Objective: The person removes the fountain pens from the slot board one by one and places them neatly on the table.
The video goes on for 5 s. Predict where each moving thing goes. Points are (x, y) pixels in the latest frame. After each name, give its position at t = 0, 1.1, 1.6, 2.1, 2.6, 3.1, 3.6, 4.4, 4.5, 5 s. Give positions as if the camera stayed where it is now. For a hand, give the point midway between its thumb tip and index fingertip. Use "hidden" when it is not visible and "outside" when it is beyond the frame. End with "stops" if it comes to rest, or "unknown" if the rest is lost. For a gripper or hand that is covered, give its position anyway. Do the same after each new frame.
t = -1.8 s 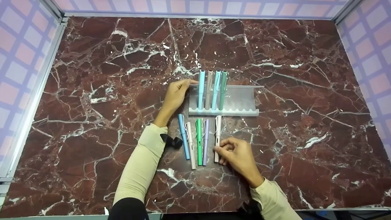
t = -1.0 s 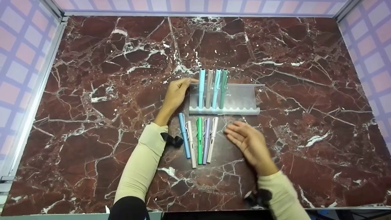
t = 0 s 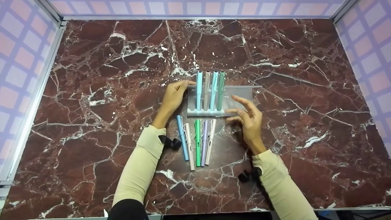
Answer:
mint green fountain pen: (221, 92) (221, 91) (228, 91) (244, 90) (268, 87) (279, 86) (279, 87) (281, 94) (281, 96) (279, 100)
right hand: (233, 102) (218, 101) (222, 101) (235, 97) (256, 93) (266, 93) (267, 95) (269, 102) (270, 103) (269, 107)

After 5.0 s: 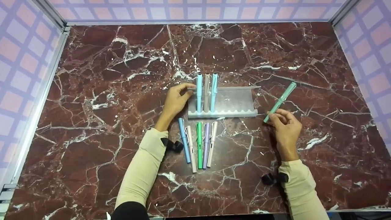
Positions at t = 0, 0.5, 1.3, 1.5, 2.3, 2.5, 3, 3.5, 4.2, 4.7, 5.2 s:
mint green fountain pen: (280, 102) (273, 109) (266, 120) (260, 124) (233, 141) (230, 142) (225, 143) (218, 143) stops
right hand: (269, 110) (263, 117) (257, 127) (251, 132) (230, 151) (227, 152) (223, 153) (223, 150) (223, 120) (218, 104) (211, 103)

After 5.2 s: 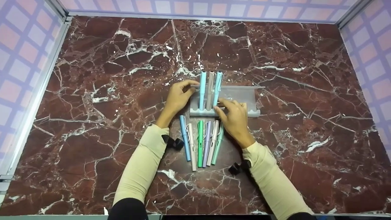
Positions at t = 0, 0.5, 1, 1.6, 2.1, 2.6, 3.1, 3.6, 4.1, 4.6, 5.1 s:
light blue fountain pen: (218, 90) (222, 91) (230, 92) (245, 93) (260, 94) (280, 95) (278, 102) (274, 113) (248, 114) (235, 121) (233, 140)
right hand: (213, 101) (215, 101) (223, 100) (237, 101) (251, 101) (269, 102) (267, 110) (263, 120) (239, 122) (228, 130) (224, 150)

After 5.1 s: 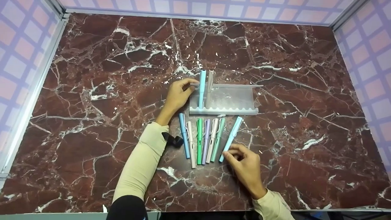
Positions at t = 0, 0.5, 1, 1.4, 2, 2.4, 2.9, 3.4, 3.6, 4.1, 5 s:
light blue fountain pen: (232, 138) (226, 138) (234, 142) (220, 145) stops
taupe gray fountain pen: (210, 89) (210, 89) (210, 89) (210, 89) (210, 89) (209, 89) (212, 89) (224, 88) (230, 89) (246, 89) (284, 94)
right hand: (223, 147) (222, 147) (231, 137) (215, 136) (217, 116) (207, 96) (206, 98) (217, 97) (222, 96) (237, 95) (271, 99)

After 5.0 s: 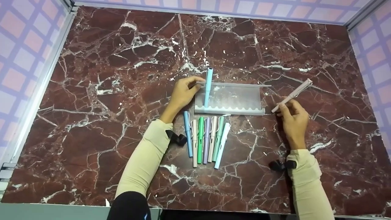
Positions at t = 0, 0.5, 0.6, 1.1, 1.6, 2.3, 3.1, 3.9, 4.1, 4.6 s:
taupe gray fountain pen: (292, 95) (287, 109) (285, 111) (255, 112) (247, 111) (242, 130) (236, 150) (228, 145) stops
right hand: (279, 100) (274, 113) (272, 115) (245, 117) (238, 117) (234, 137) (231, 156) (224, 153) (224, 153) (227, 146)

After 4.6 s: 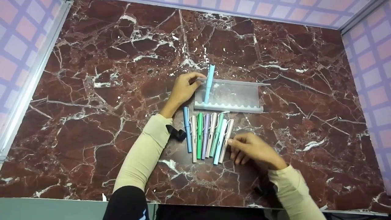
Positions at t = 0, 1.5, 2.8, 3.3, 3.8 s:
light blue fountain pen: (209, 84) (215, 84) (240, 88) (251, 89) (261, 90)
right hand: (226, 143) (210, 84) (234, 87) (244, 88) (255, 88)

